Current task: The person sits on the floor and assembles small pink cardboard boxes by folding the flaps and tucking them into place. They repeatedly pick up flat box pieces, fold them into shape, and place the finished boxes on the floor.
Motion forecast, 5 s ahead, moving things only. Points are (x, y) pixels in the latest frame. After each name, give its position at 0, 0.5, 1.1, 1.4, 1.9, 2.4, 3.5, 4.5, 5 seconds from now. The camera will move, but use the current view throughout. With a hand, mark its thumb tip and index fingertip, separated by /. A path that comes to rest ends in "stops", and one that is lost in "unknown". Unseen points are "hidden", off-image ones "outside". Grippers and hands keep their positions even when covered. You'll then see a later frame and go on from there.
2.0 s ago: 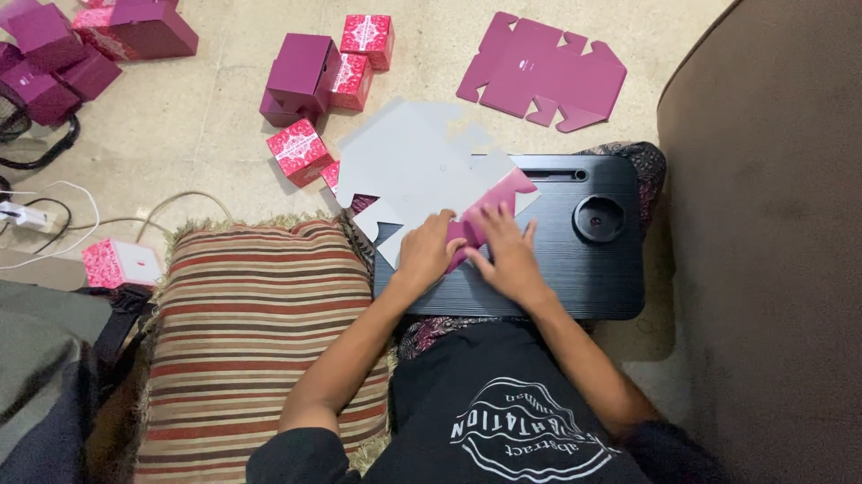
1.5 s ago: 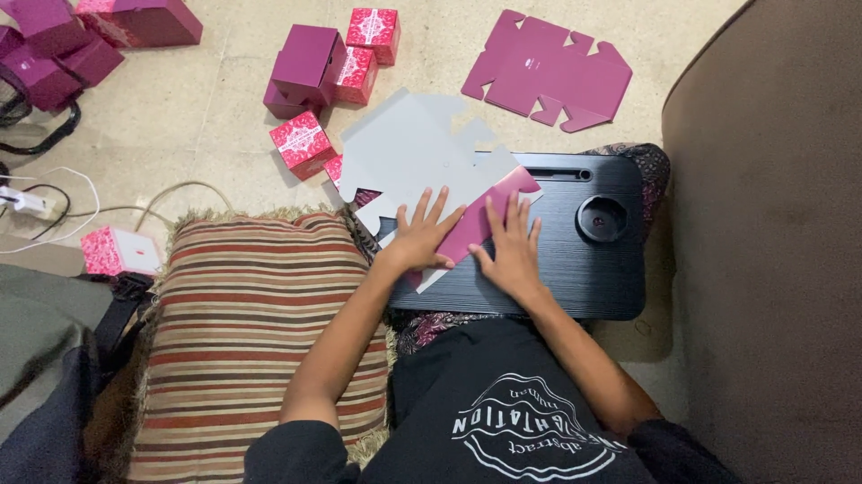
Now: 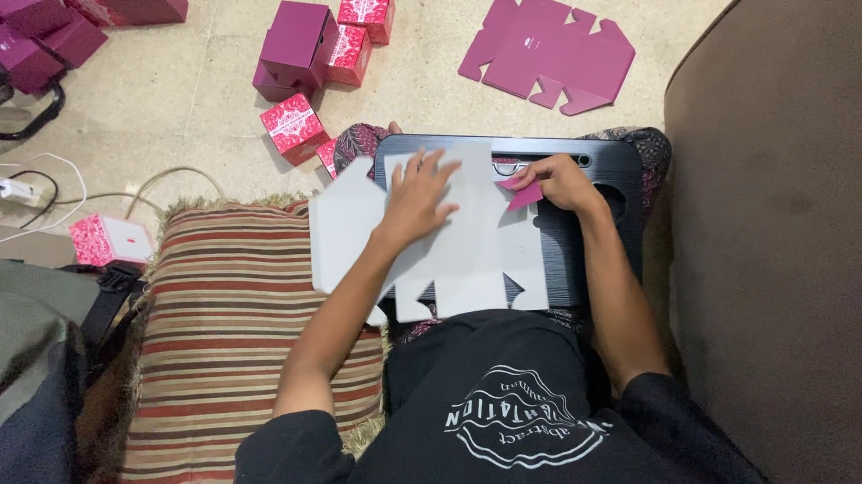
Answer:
magenta cardboard box with white inside: (438, 245) (441, 246) (437, 253) (436, 252) (433, 252) (446, 246) (453, 248) (460, 243) (467, 244)
left hand: (455, 211)/(460, 168) (465, 202)/(468, 147) (454, 229)/(454, 199) (431, 232)/(450, 210) (433, 228)/(400, 152) (412, 207)/(416, 180) (380, 222)/(382, 197) (387, 282)/(394, 228) (376, 285)/(400, 233)
right hand: (520, 193)/(512, 184) (486, 244)/(503, 188) (477, 198)/(508, 175) (441, 226)/(454, 193) (426, 240)/(459, 195) (436, 224)/(440, 178) (416, 231)/(405, 190) (410, 243)/(401, 199) (415, 284)/(395, 209)

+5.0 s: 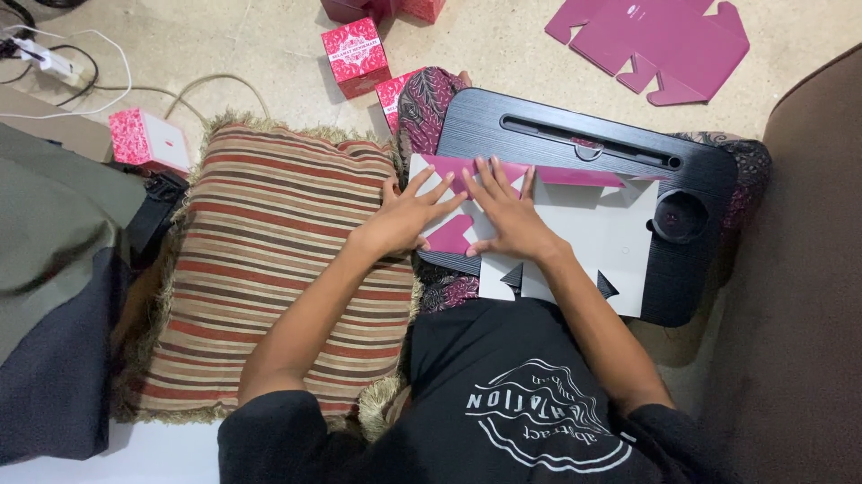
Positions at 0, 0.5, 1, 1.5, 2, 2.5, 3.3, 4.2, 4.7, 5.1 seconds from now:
magenta cardboard box with white inside: (531, 229) (523, 220) (526, 216) (526, 211) (528, 210) (530, 205) (524, 205) (523, 197) (540, 193) (548, 190)
left hand: (423, 250)/(461, 201) (421, 243)/(451, 192) (467, 272)/(493, 215) (497, 303)/(509, 246) (499, 302)/(515, 251) (517, 300)/(540, 242) (517, 298)/(534, 251) (517, 297)/(535, 249) (562, 246)/(571, 217) (558, 213)/(566, 190)
right hand: (464, 258)/(462, 174) (495, 298)/(476, 234) (489, 242)/(505, 191) (519, 247)/(518, 196) (579, 314)/(553, 245) (569, 236)/(588, 205) (593, 295)/(613, 228) (615, 250)/(638, 246) (639, 250)/(647, 252) (670, 218)/(674, 226)

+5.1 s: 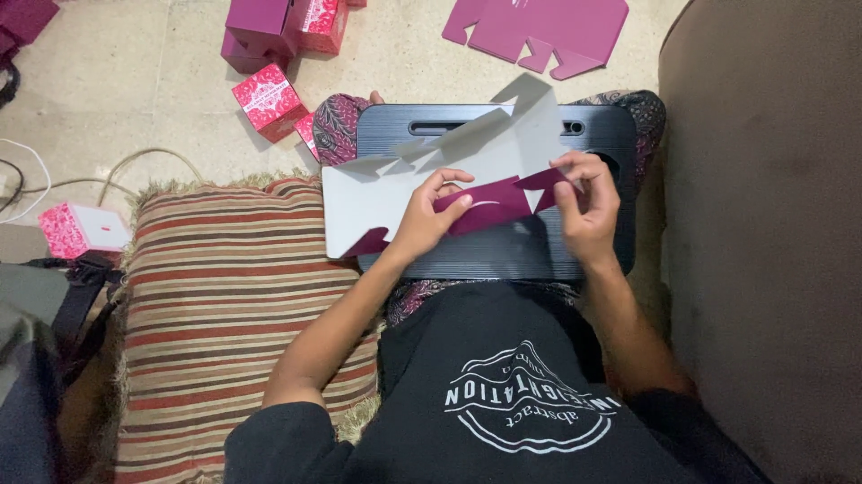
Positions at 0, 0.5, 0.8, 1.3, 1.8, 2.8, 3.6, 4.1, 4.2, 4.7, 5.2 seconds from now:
magenta cardboard box with white inside: (451, 181) (425, 216) (445, 208) (461, 171) (461, 176) (479, 179) (451, 175) (474, 150) (476, 149) (468, 142) (478, 123)
left hand: (468, 200)/(471, 178) (457, 212)/(468, 190) (445, 216)/(429, 179) (445, 246)/(376, 166) (443, 208)/(415, 157) (396, 176)/(376, 136) (478, 244)/(456, 192) (483, 220)/(470, 212) (478, 219)/(463, 218) (469, 211)/(437, 219) (465, 197)/(463, 199)
right hand: (558, 180)/(566, 185) (476, 223)/(471, 192) (521, 190)/(517, 197) (555, 197)/(547, 202) (518, 205)/(511, 209) (456, 278)/(441, 266) (477, 247)/(473, 204) (517, 203)/(532, 144) (519, 201)/(511, 161) (512, 193)/(506, 162) (525, 180)/(527, 148)

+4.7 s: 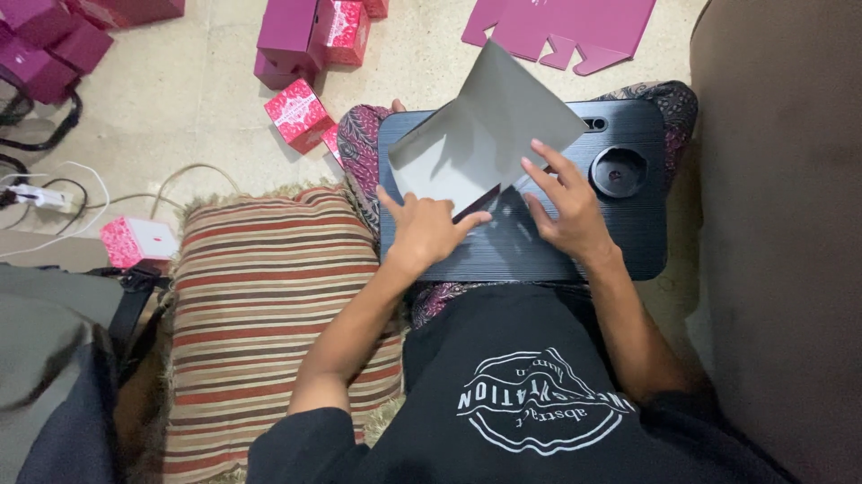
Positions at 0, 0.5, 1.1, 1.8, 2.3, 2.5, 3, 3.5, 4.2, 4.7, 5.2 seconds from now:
magenta cardboard box with white inside: (478, 141) (489, 122) (501, 152) (481, 164) (478, 166) (515, 163) (507, 156) (502, 172) (482, 222) (490, 224) (492, 235)
left hand: (482, 211)/(451, 219) (481, 196)/(479, 198) (478, 225)/(481, 221) (475, 237)/(481, 211) (487, 230)/(484, 194) (496, 217)/(478, 189) (503, 216)/(505, 189) (471, 204)/(477, 179) (443, 174)/(448, 154) (456, 187)/(463, 163) (464, 196)/(473, 206)
right hand: (525, 191)/(516, 160) (537, 178)/(537, 145) (509, 197)/(527, 175) (494, 217)/(490, 204) (504, 210)/(499, 200) (523, 194)/(518, 188) (518, 200)/(513, 197) (524, 200)/(523, 197) (598, 261)/(576, 240) (566, 210)/(578, 193) (541, 197)/(533, 202)

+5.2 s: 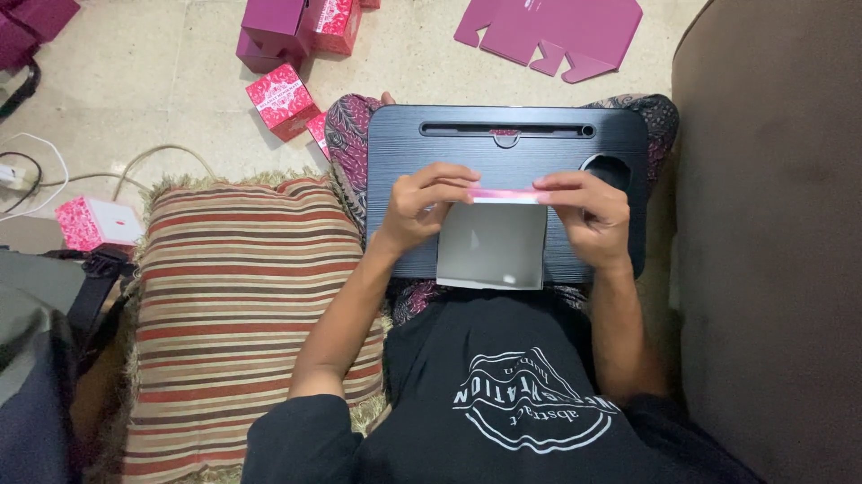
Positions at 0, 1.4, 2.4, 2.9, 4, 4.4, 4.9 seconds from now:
magenta cardboard box with white inside: (492, 231) (498, 237) (497, 224) (495, 222) (497, 158) stops
left hand: (466, 191)/(475, 201) (451, 226)/(466, 188) (447, 199)/(463, 170) (442, 194)/(460, 164) (450, 184)/(457, 168) (465, 194)/(461, 194) (464, 201)/(455, 197)
right hand: (541, 196)/(533, 201) (572, 237)/(565, 183) (560, 219)/(558, 183) (560, 218)/(557, 182) (536, 191)/(545, 156) (535, 195)/(537, 180) (531, 197)/(535, 185)

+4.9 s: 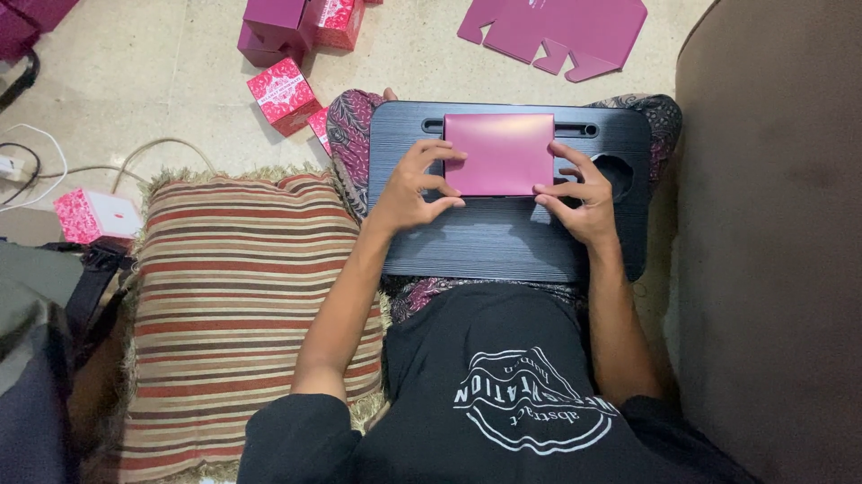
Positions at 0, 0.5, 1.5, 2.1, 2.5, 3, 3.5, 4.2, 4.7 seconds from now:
magenta cardboard box with white inside: (498, 155) (501, 133) (385, 95) (254, 100) (266, 97) (290, 64) (279, 67) stops
left hand: (466, 200)/(457, 196) (460, 204)/(460, 150) (401, 128)/(344, 71) (311, 83)/(250, 78) (324, 85)/(274, 87) (350, 4)/outside (500, 55)/(517, 33) (521, 59)/(543, 4) (529, 10)/(529, 13)
right hand: (534, 197)/(538, 185) (533, 182)/(550, 146) (417, 27)/(410, 26) (416, 49)/(411, 38) (419, 56)/(412, 46) (427, 53)/(418, 53) (413, 95)/(423, 111) (423, 100)/(421, 118) (429, 56)/(418, 69)

